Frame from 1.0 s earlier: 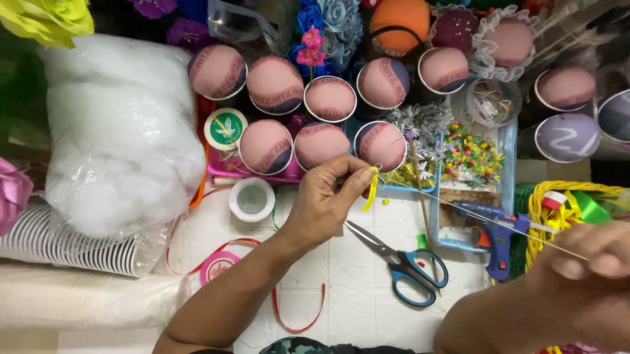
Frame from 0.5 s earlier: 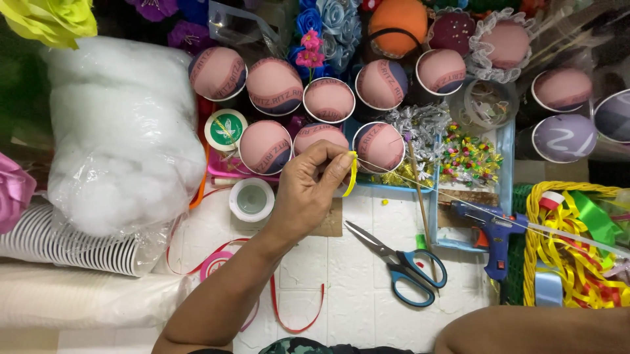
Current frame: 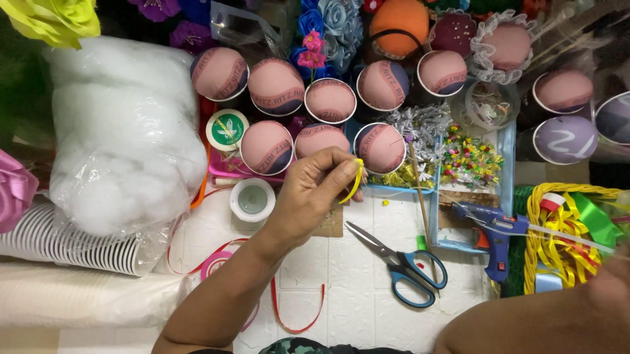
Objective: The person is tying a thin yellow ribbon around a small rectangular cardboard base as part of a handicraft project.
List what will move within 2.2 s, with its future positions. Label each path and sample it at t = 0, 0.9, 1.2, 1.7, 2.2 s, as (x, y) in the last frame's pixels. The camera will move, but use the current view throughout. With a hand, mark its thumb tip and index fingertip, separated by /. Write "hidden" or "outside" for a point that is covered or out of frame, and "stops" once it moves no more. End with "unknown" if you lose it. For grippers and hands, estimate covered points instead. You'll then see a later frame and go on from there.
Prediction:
thin yellow ribbon: (358, 178) (376, 204) stops
left hand: (353, 166)/(360, 176) (371, 188)/(378, 200) (368, 185)/(377, 193) stops

